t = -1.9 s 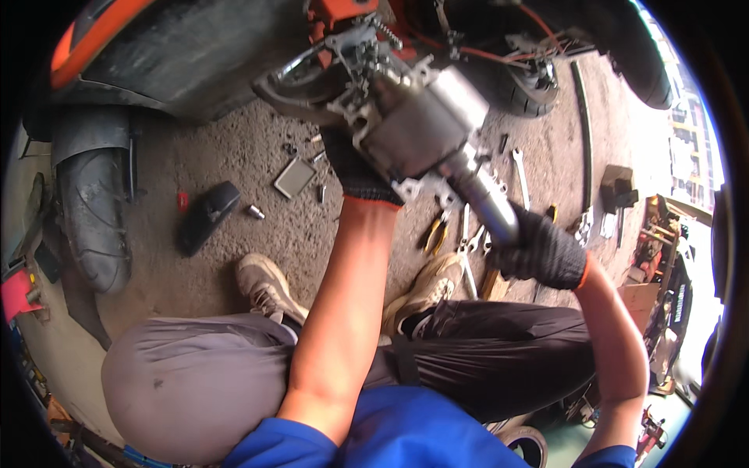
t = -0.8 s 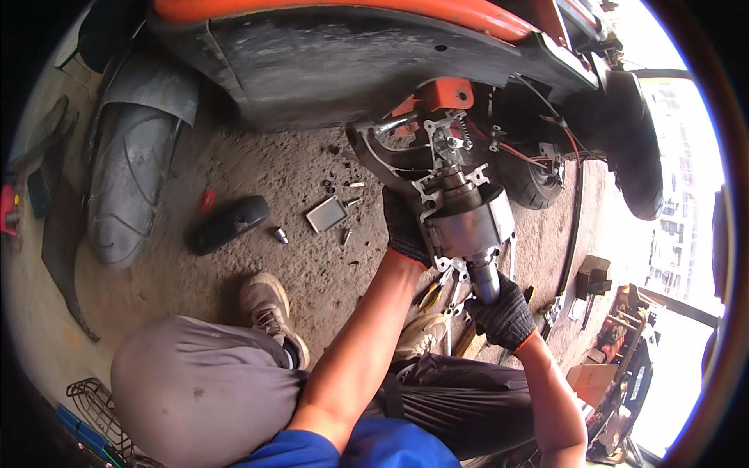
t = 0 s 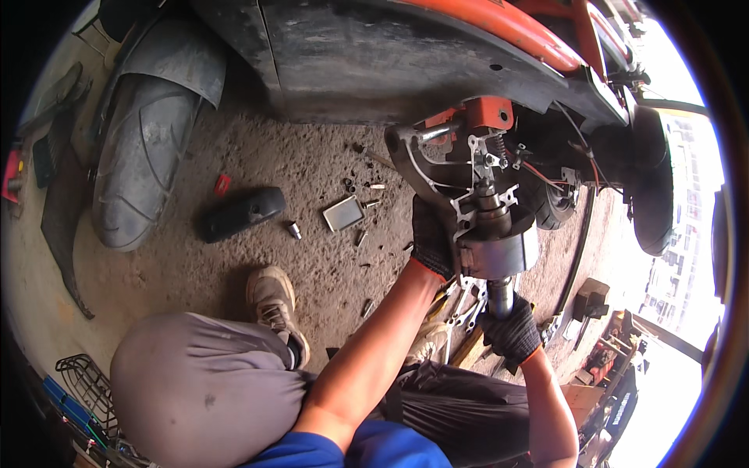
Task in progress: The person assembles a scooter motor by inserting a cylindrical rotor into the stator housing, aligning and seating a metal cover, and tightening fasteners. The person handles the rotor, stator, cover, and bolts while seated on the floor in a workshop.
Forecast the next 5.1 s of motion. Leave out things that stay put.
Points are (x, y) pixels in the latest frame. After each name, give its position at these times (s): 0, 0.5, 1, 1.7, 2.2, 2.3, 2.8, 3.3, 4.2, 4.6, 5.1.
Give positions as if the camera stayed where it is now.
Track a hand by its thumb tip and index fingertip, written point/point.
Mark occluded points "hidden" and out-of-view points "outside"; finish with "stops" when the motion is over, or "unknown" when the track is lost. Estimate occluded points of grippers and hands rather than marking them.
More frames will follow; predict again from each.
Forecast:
steel cylindrical rotor with shaft: (497, 249) (490, 253) (488, 259) (479, 270) (466, 273) (468, 272) (459, 258) (438, 232) (443, 220) (439, 220) (448, 221)
cast metal motor housing with bracket arm: (459, 181) (459, 181) (458, 182) (453, 189) (446, 189) (449, 187) (442, 179) (404, 155) (417, 140) (427, 142) (425, 141)
left hand: (433, 176)/(471, 177) (428, 176)/(467, 176) (435, 175)/(476, 177) (421, 188)/(456, 180) (431, 189)/(467, 189) (437, 192)/(474, 190) (415, 184)/(455, 179) (425, 201)/(435, 191) (417, 195)/(429, 187) (419, 193)/(430, 185) (431, 202)/(437, 198)
right hand: (481, 314)/(488, 310) (470, 320)/(476, 299) (468, 312)/(478, 296) (463, 316)/(469, 306) (464, 309)/(472, 304) (467, 309)/(476, 295) (462, 313)/(472, 292) (450, 321)/(460, 299) (453, 323)/(460, 303) (451, 319)/(459, 299) (454, 327)/(458, 298)

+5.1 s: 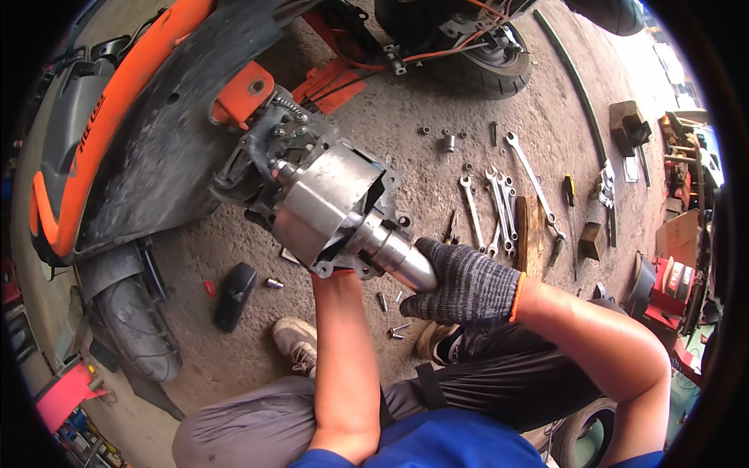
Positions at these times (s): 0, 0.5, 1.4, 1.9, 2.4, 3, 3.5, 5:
steel cylindrical rotor with shaft: (331, 207) (316, 214) (322, 228) (330, 235) (341, 229) (341, 229) (351, 231) (345, 231)
cast metal motor housing with bracket arm: (272, 152) (268, 153) (274, 161) (279, 174) (290, 170) stops
left hand: (324, 193)/(335, 180) (352, 208)/(357, 203) (359, 196)/(337, 180) (347, 199)/(326, 168) (338, 195)/(310, 167) (331, 199)/(308, 176) (314, 199)/(300, 173) (278, 206)/(299, 169)
right hand: (408, 309)/(415, 265) (375, 289)/(395, 251) (384, 192)/(356, 165) (365, 193)/(358, 182) (386, 196)/(369, 178) (386, 193)/(362, 179) (384, 198)/(353, 182) (388, 185)/(380, 182)

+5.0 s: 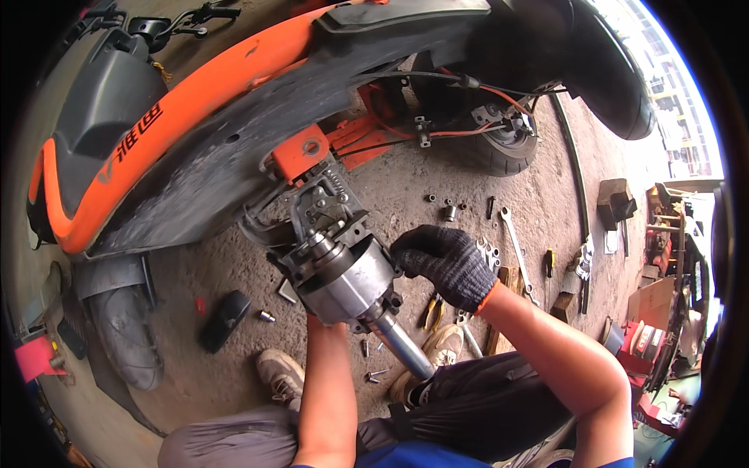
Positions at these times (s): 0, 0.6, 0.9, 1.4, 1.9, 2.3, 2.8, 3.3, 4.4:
steel cylindrical rotor with shaft: (349, 283) (353, 281) (359, 278) (371, 266) (375, 251) (376, 254) (372, 262) (390, 249) (353, 279)
cast metal motor housing with bracket arm: (310, 220) (314, 219) (320, 222) (319, 219) (328, 209) (322, 215) (325, 212) (335, 213) (321, 214)
left hand: (290, 248)/(317, 218) (290, 247)/(321, 217) (280, 252)/(313, 218) (286, 247)/(330, 213) (301, 238)/(344, 202) (289, 240)/(341, 206) (288, 243)/(327, 204) (311, 235)/(351, 204) (282, 252)/(326, 212)
right hand: (403, 258)/(395, 252) (390, 246)/(387, 244) (401, 254)/(393, 241) (366, 293)/(399, 209) (356, 285)/(397, 205) (363, 285)/(401, 203) (355, 300)/(396, 206) (369, 286)/(398, 204) (337, 316)/(374, 223)

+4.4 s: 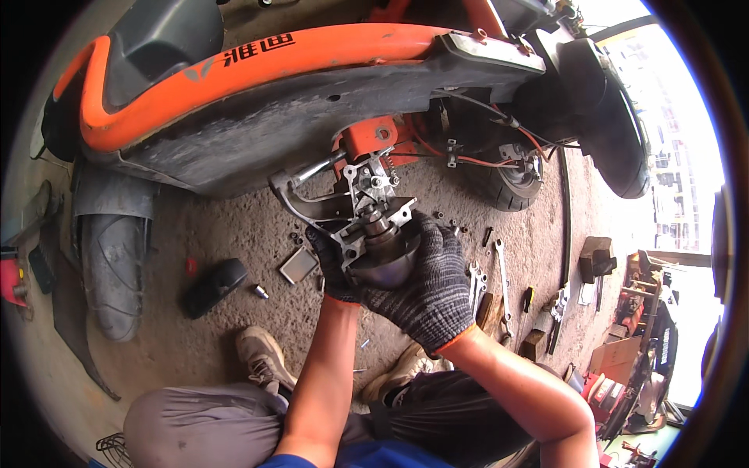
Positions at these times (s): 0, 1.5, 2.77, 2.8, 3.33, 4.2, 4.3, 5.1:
steel cylindrical rotor with shaft: (386, 260) (299, 237) (298, 253) (296, 254) (316, 250) (333, 265) (325, 268) (335, 274)
cast metal motor housing with bracket arm: (351, 201) (284, 170) (304, 192) (302, 192) (317, 185) (322, 195) (311, 194) (320, 199)
cast metal housing cover: (559, 304) (559, 304) (560, 308) (560, 307) (444, 287) (417, 274) stops
left hand: (304, 227)/(356, 201) (295, 225)/(315, 220) (327, 214)/(335, 211) (325, 213)/(333, 210) (323, 218)/(342, 213) (316, 220)/(340, 211) (309, 223)/(326, 210) (317, 229)/(323, 212)
right hand: (361, 293)/(416, 214) (550, 345)/(547, 347) (553, 324)/(549, 329) (551, 326)/(548, 331) (465, 317)/(460, 313) (443, 274)/(446, 269) (442, 277)/(444, 269) (477, 277)/(477, 273)

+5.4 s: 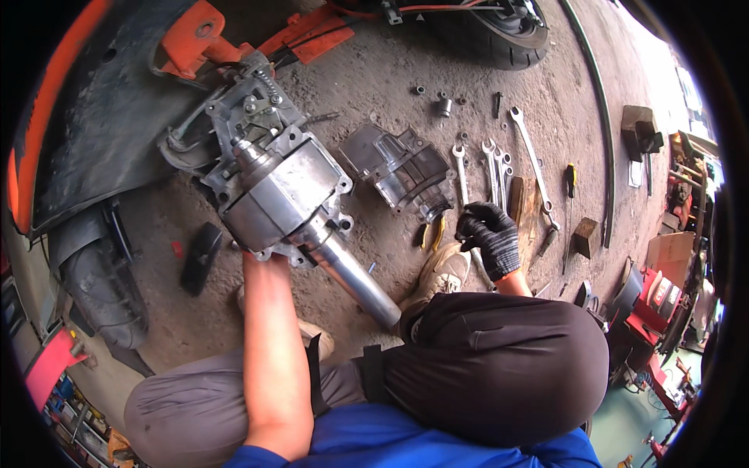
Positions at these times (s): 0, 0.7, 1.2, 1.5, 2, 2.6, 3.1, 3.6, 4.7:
cast metal housing cover: (400, 171) (400, 172) (399, 171) (399, 171) (398, 171) (397, 173) (399, 173) (399, 174) (380, 158)
left hand: (249, 159)/(257, 136) (256, 162)/(249, 141) (266, 164)/(250, 143) (272, 165)/(252, 144) (250, 168)/(250, 152) (265, 163)/(250, 143) (257, 160)/(255, 142) (246, 157)/(258, 135) (227, 156)/(272, 123)
right hand: (468, 220)/(466, 208) (441, 221)/(441, 220) (433, 215)/(440, 218) (438, 214)/(449, 212) (418, 220)/(448, 180) (426, 214)/(428, 198) (436, 206)/(433, 193) (463, 179)/(437, 182) (408, 198)/(401, 191)

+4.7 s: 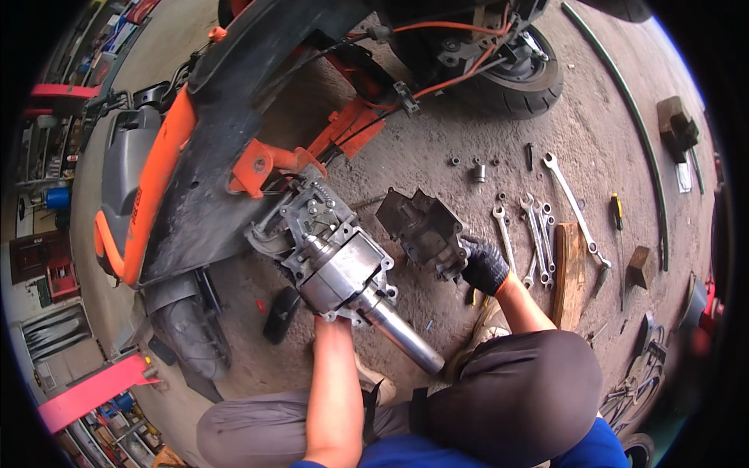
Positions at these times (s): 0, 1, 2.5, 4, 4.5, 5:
steel cylindrical rotor with shaft: (344, 274) (380, 259) (371, 268) (383, 267) (383, 267) (372, 268)
cast metal motor housing with bracket arm: (302, 222) (322, 223) (323, 215) (335, 219) (331, 220) (320, 224)
cast metal housing cover: (424, 232) (423, 218) (433, 223) (459, 224) (444, 227) (429, 227)
left hand: (300, 241)/(331, 214) (301, 256)/(326, 213) (315, 245)/(333, 219) (303, 255)/(330, 213) (314, 260)/(336, 223) (326, 250)/(349, 228)
right hand: (453, 262)/(446, 257) (483, 247)/(479, 204) (485, 243)/(477, 232) (475, 156)/(474, 163) (464, 210)/(459, 219) (453, 201)/(453, 220)

